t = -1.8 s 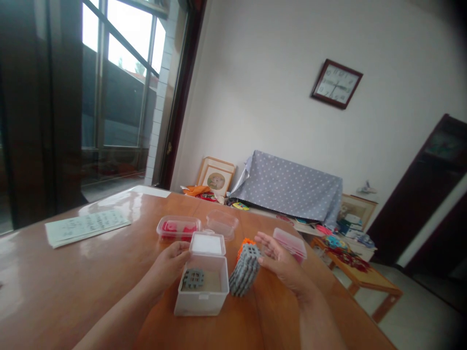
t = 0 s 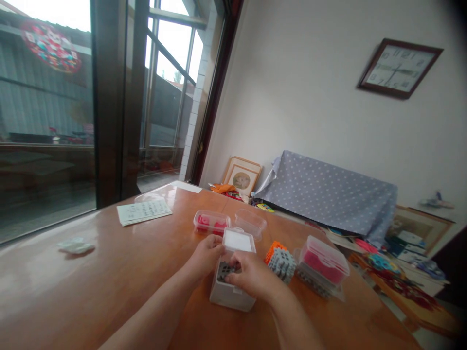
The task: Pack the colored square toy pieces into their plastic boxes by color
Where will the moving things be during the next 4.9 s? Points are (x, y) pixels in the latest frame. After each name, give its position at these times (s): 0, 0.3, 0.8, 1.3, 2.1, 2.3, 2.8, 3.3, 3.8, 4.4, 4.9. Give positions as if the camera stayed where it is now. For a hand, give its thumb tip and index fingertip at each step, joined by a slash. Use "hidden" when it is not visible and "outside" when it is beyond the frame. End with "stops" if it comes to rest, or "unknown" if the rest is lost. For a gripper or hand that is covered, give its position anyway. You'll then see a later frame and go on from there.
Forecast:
left hand: (226, 249)/(226, 244) (226, 249)/(226, 244) (227, 249)/(226, 245) (226, 249)/(226, 245) (233, 246)/(229, 249) (235, 250)/(232, 252) (236, 254)/(233, 256) (235, 256)/(234, 243) (236, 253)/(231, 241) (266, 246)/(260, 235) (295, 269)/(294, 245)
right hand: (230, 280)/(230, 272) (230, 279)/(229, 272) (231, 268)/(222, 264) (242, 260)/(237, 262) (259, 287)/(266, 308) (260, 292)/(267, 309) (265, 312)/(267, 319) (266, 309)/(267, 319) (300, 296)/(297, 317) (317, 273)/(309, 275) (315, 274)/(307, 272)

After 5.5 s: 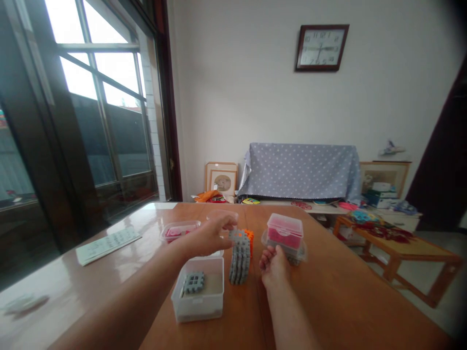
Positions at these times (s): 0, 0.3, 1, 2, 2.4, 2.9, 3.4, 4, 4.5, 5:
grey square toy piece: (238, 236) (214, 246) (210, 277) (213, 286) stops
left hand: (232, 244)/(237, 229) (207, 255)/(210, 244) (203, 286)/(204, 275) (195, 278)/(203, 284) (195, 287)/(206, 297) (193, 273)/(200, 278) (194, 283)/(197, 294) (198, 282)/(201, 291) (192, 274)/(196, 282) (206, 251)/(211, 255)

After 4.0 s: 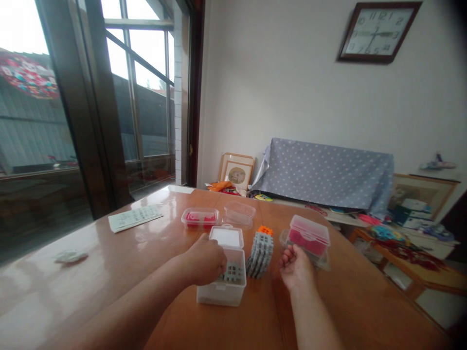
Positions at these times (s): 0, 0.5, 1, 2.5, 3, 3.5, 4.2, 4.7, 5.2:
grey square toy piece: (264, 240) (264, 240) (264, 240) hidden (230, 255) (230, 271) stops
left hand: (220, 267)/(222, 276) (216, 259)/(219, 267) (231, 240)/(235, 245) unknown

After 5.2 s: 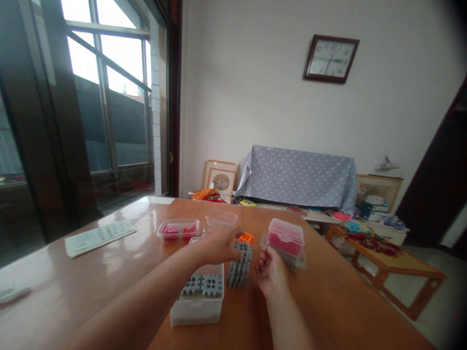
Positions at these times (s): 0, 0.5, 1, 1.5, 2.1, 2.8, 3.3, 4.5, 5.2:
grey square toy piece: (243, 248) (243, 248) (240, 244) (195, 272) (189, 287) (191, 288) (191, 288) (191, 288) hidden
grey square toy piece: hidden hidden hidden (243, 251) (243, 251) (243, 251) (243, 251) (211, 264) (210, 285)
left hand: (240, 257)/(244, 237) (242, 258)/(245, 238) (237, 254)/(241, 236) (192, 286)/(201, 267) (184, 286)/(194, 281) (194, 276)/(201, 278) (237, 259)/(241, 238) (203, 272)/(205, 259) (205, 297)/(207, 282)

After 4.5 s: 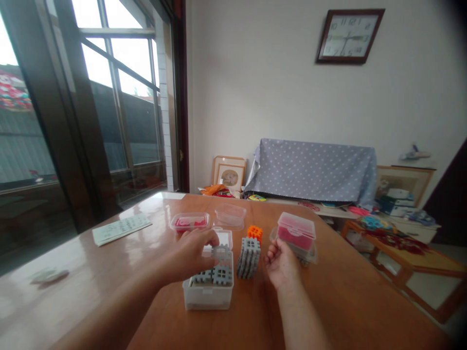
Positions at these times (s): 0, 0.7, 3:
grey square toy piece: (221, 255) (221, 274) (222, 275)
grey square toy piece: (251, 244) (251, 244) (210, 261)
left hand: (213, 262)/(215, 250) (216, 285)/(217, 271) (202, 270)/(207, 258)

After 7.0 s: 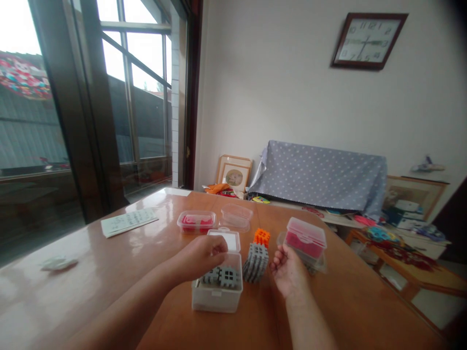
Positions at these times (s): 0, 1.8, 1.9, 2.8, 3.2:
grey square toy piece: (258, 251) (254, 249) (255, 248) (208, 264) (205, 267)

